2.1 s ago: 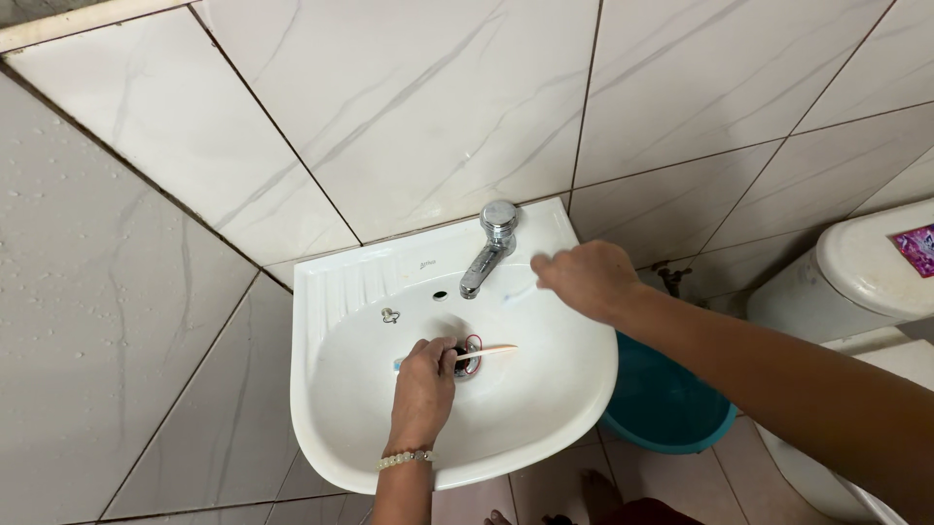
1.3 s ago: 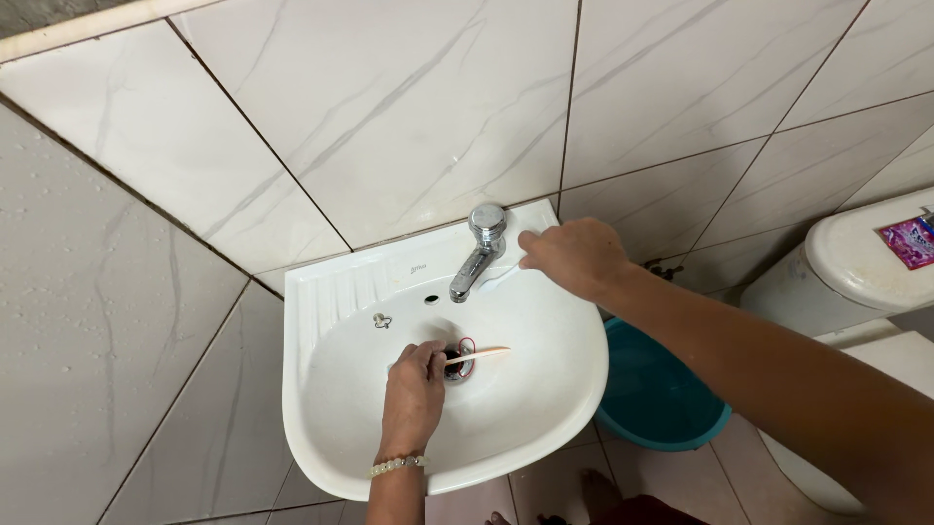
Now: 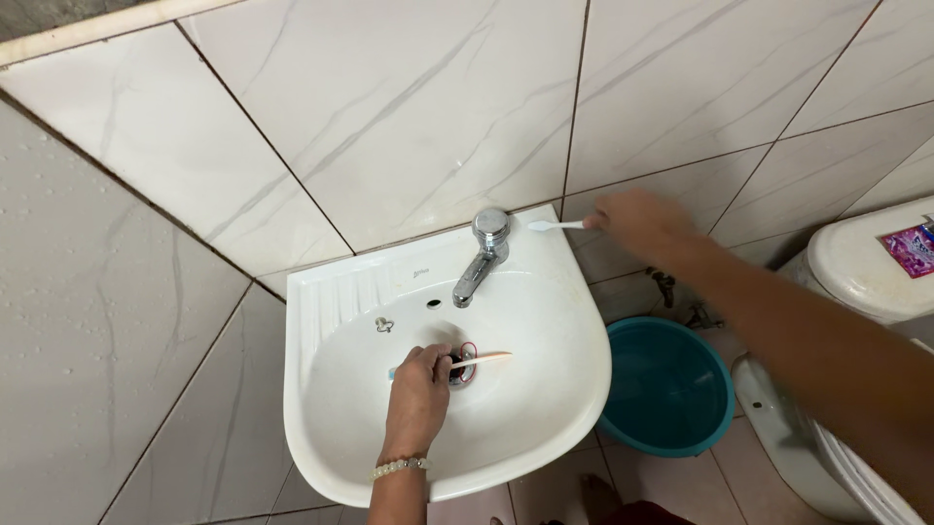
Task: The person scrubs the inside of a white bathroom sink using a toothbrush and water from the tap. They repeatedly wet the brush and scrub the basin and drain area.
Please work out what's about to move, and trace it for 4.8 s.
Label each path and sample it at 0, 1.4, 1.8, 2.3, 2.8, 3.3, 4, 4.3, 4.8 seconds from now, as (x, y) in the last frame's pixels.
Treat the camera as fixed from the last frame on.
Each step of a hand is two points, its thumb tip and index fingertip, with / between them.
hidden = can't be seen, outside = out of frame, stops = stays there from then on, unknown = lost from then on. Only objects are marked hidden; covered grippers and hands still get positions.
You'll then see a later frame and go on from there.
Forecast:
white toothbrush with blue bristles: (569, 225) (564, 236) (576, 214) (580, 228) (564, 254) (532, 255) (502, 265) (549, 252) (566, 235)
left hand: (446, 358)/(447, 350) (434, 329)/(435, 321) (434, 332)/(435, 324) (436, 334)/(437, 324) stops
right hand: (580, 223)/(605, 229) (585, 235)/(592, 242) (597, 225)/(593, 226) (601, 231)/(604, 237) (589, 262)/(600, 259) (551, 258)/(578, 260) (511, 264)/(531, 264) (568, 252)/(584, 245) (591, 240)/(586, 237)

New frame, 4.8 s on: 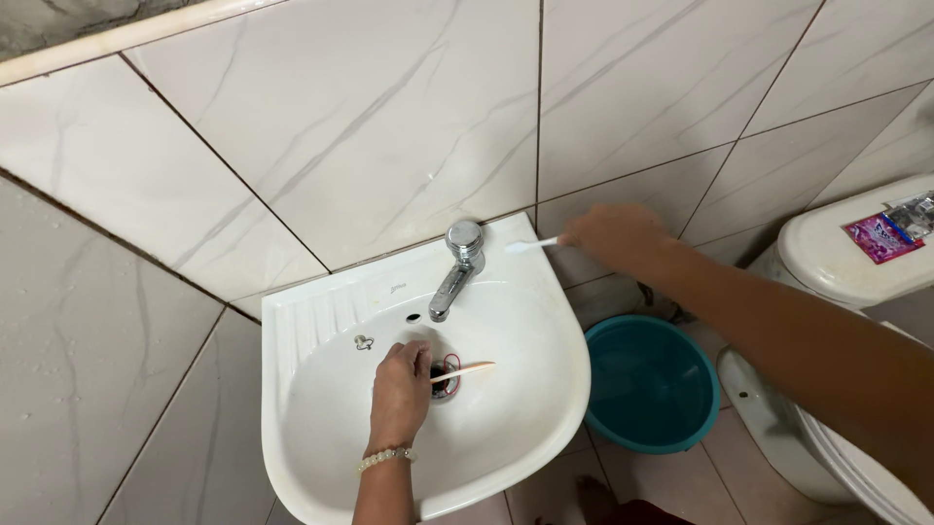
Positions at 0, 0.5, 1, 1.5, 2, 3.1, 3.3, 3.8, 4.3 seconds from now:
white toothbrush with blue bristles: (543, 242) (531, 246) (545, 297) (546, 303) (536, 362) (345, 322) (362, 315) (415, 290) (425, 295)
left hand: (424, 351)/(426, 346) (424, 353)/(425, 346) (426, 353)/(426, 347) (424, 353)/(425, 347) (425, 355)/(426, 346) (366, 339)/(385, 329) (363, 346)/(360, 331) (400, 351)/(402, 300) (406, 364)/(410, 310)
right hand: (567, 245)/(562, 242) (555, 253)/(565, 258) (581, 294)/(584, 287) (573, 307)/(578, 302) (562, 331)/(562, 332) (429, 323)/(403, 306) (448, 270)/(434, 254) (443, 263)/(445, 254) (443, 264)/(441, 254)

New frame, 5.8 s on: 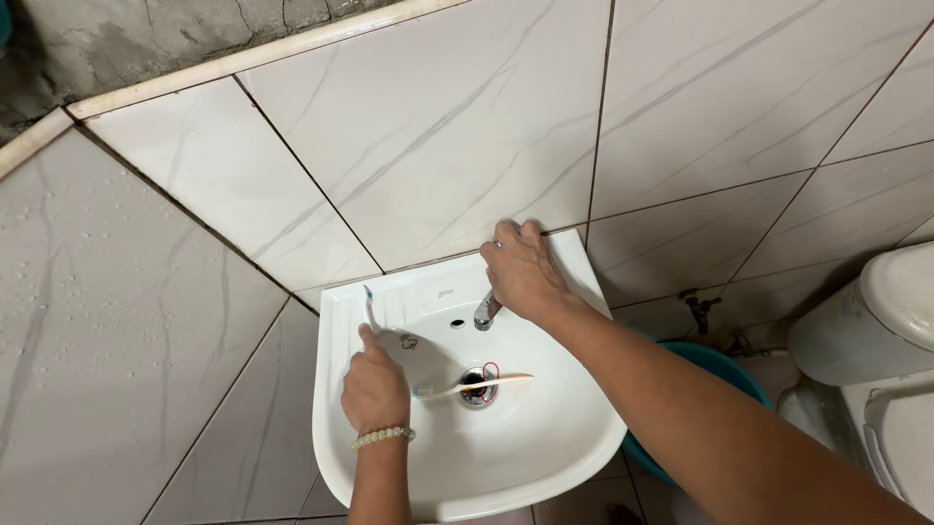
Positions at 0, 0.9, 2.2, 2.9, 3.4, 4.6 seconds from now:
white toothbrush with blue bristles: (371, 315) (394, 312) (426, 299) (334, 317) (437, 287) (393, 331)
left hand: (379, 357)/(361, 327) (397, 360)/(383, 322) (429, 353)/(416, 314) (339, 331)/(352, 355) (435, 337)/(428, 297) (406, 380)/(381, 345)

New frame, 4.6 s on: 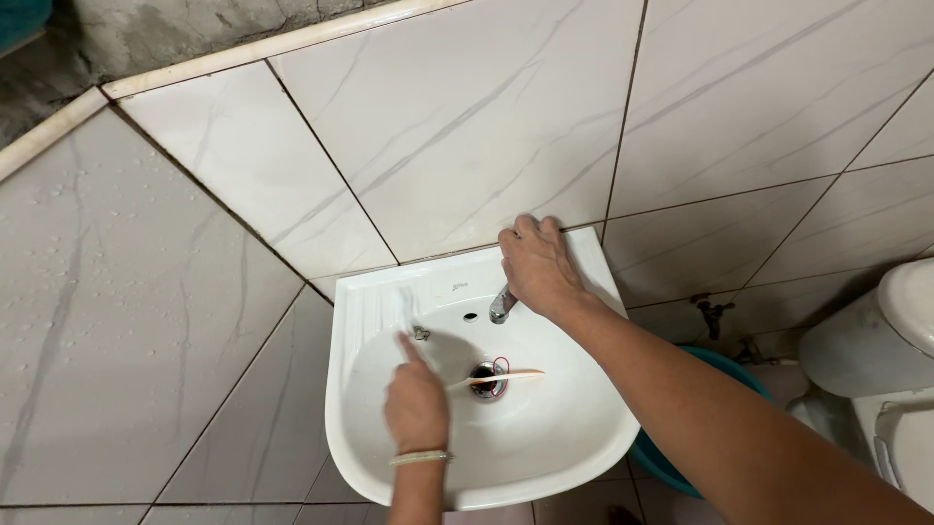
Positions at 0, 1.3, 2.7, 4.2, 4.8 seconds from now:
white toothbrush with blue bristles: (406, 321) (400, 318) (367, 335) (354, 353) (358, 371)
left hand: (417, 371)/(393, 335) (405, 370)/(385, 330) (377, 380)/(356, 352) (365, 395)/(338, 375) (374, 418)/(345, 389)

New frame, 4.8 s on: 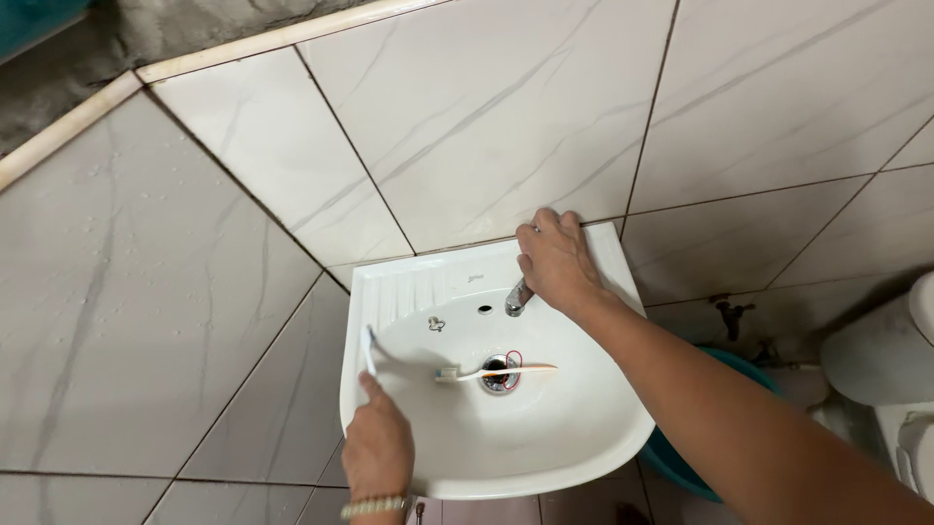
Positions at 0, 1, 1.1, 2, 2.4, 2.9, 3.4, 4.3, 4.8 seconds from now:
white toothbrush with blue bristles: (368, 359) (381, 336) (379, 356) (367, 303) (356, 347) (436, 303) (470, 291) (451, 292) (496, 285)
left hand: (382, 406)/(354, 377) (389, 374)/(367, 370) (391, 398)/(359, 371) (374, 335)/(351, 317) (363, 388)/(340, 367) (430, 348)/(418, 319) (467, 349)/(449, 308) (445, 343)/(435, 299) (487, 348)/(480, 301)

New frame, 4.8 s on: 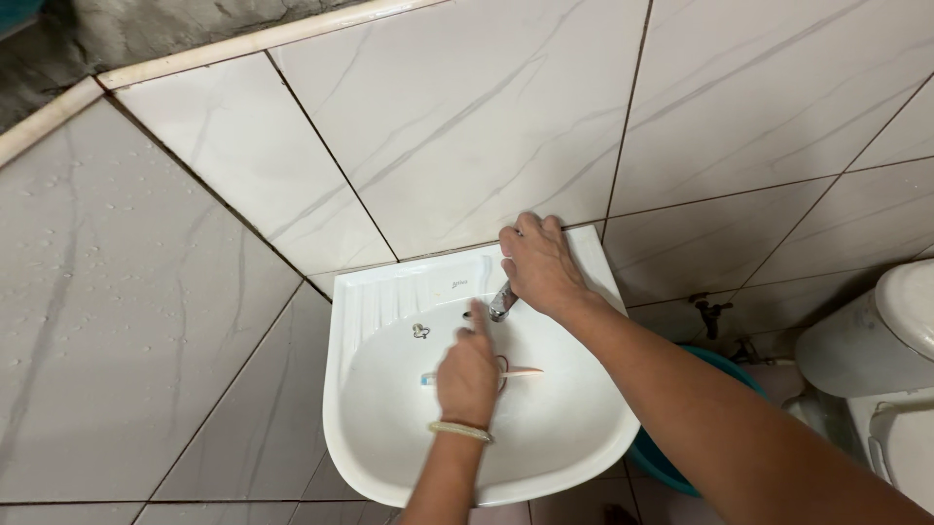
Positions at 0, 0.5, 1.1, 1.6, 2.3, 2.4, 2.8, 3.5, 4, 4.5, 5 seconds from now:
white toothbrush with blue bristles: (483, 287) (500, 306) (489, 289) (481, 311) (432, 322) (431, 322) (454, 321) (449, 307) (421, 292) (438, 284) (366, 304)
left hand: (477, 351)/(467, 304) (496, 334)/(493, 330) (478, 349)/(476, 302) (480, 375)/(460, 328) (449, 382)/(423, 339) (448, 380)/(422, 337) (459, 387)/(437, 337) (472, 363)/(440, 319) (428, 332)/(406, 304) (448, 327)/(427, 292) (377, 334)/(361, 321)

